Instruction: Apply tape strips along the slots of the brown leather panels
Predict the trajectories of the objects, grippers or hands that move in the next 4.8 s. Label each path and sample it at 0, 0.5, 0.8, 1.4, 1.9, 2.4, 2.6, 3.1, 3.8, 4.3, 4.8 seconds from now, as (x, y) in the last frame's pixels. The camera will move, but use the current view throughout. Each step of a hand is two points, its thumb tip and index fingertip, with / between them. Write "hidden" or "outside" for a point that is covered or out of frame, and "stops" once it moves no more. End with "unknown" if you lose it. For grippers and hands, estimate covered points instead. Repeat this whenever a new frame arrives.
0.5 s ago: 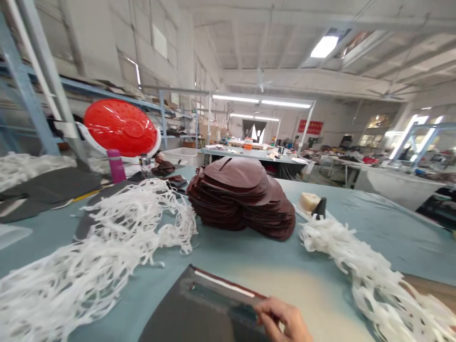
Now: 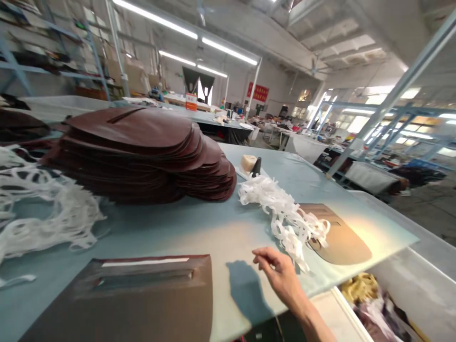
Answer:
brown leather panel with grey backing: (132, 306) (136, 330) (137, 322) (141, 327) stops
white tape strip: hidden hidden hidden hidden hidden hidden outside (75, 328) (118, 299) (124, 278) (123, 276)
right hand: (260, 257)/(254, 256) (201, 292)/(195, 285) (196, 287)/(195, 277) outside outside outside (62, 291)/(77, 300) (155, 299)/(167, 312) (194, 282)/(200, 289) (196, 272)/(201, 282) (196, 272)/(201, 281)

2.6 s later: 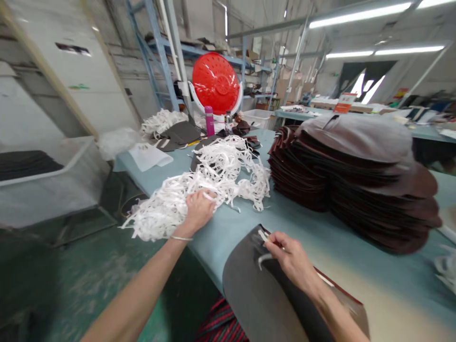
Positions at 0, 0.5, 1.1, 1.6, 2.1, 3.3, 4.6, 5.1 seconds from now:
brown leather panel with grey backing: (281, 294) (281, 294) (281, 294) (281, 294) (281, 294) (294, 315) (273, 302) (277, 307)
white tape strip: (264, 249) (295, 297) (306, 299) (304, 285) (301, 283) (300, 283) (284, 262) (302, 296)
left hand: (214, 203)/(217, 197) (282, 280)/(273, 291) (269, 266)/(264, 271) (265, 252)/(261, 257) (265, 250)/(260, 255) (284, 300)/(284, 266) (258, 235)/(255, 215) (255, 252)/(253, 248)
right hand: (266, 240)/(269, 252) (314, 309)/(318, 332) (354, 339)/outside (352, 324)/(350, 341) (348, 323)/(348, 337) (355, 337)/outside (311, 298)/(310, 299) (275, 254)/(272, 255)

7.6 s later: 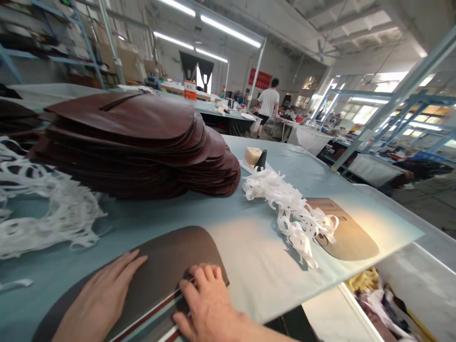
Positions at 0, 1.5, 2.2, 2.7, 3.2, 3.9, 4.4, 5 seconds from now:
brown leather panel with grey backing: (150, 290) (127, 305) (127, 305) (127, 305) (127, 305) (127, 305) (127, 305) (123, 296)
right hand: (173, 319)/(180, 284) outside (82, 292)/(93, 298) (186, 312)/(194, 319) (186, 311)/(198, 314) (188, 308)/(198, 312) (196, 304)/(200, 310) (172, 310)/(162, 309)

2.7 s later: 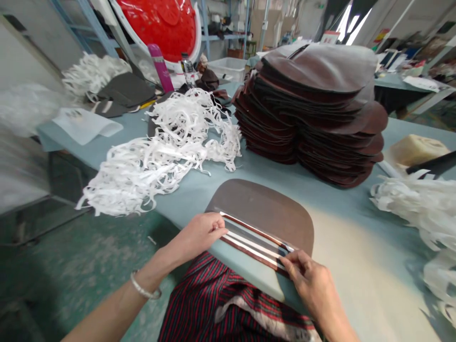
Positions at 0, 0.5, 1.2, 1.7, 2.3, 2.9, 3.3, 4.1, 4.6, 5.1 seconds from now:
brown leather panel with grey backing: (262, 226) (262, 226) (262, 226) (262, 226) (259, 215) (255, 216) (254, 218) (256, 218) (260, 221) (258, 217)
white tape strip: (253, 248) (240, 232) (245, 230) (268, 233) (250, 224) (205, 215) stops
left hand: (225, 228)/(222, 235) (213, 220)/(214, 226) (212, 221)/(212, 226) (218, 234)/(223, 224) (229, 243)/(235, 224) (223, 219)/(223, 210) (222, 219)/(221, 211) (223, 220)/(226, 209) stops
right hand: (285, 259)/(285, 268) (285, 258)/(287, 268) (285, 258)/(288, 267) (290, 260)/(291, 267) (275, 248)/(267, 241) (265, 229)/(262, 234) (243, 217)/(239, 219) (291, 268)/(280, 258) (230, 222)/(225, 217) (277, 260)/(267, 251)

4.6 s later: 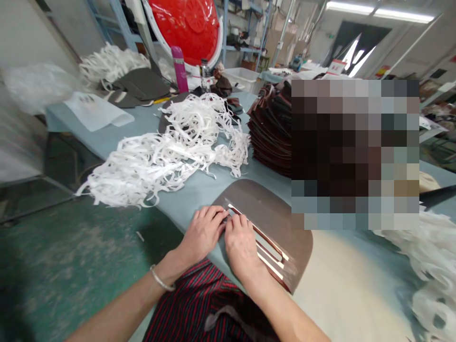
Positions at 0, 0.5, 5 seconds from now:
right hand: (232, 228)/(227, 222) (275, 272)/(265, 261) (302, 268)/(300, 254)

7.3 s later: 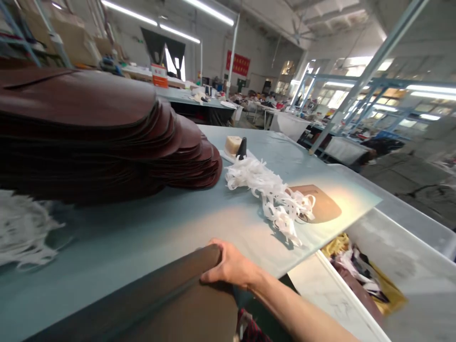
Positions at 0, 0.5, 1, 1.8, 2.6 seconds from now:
brown leather panel with grey backing: (153, 309) (156, 283) (156, 318) stops
wider white tape strip: hidden hidden hidden (217, 206) outside
right hand: (200, 284)/(206, 258) (207, 254)/(210, 240) (272, 185)/(267, 180) (264, 190)/(264, 179) (195, 304)/(204, 313)

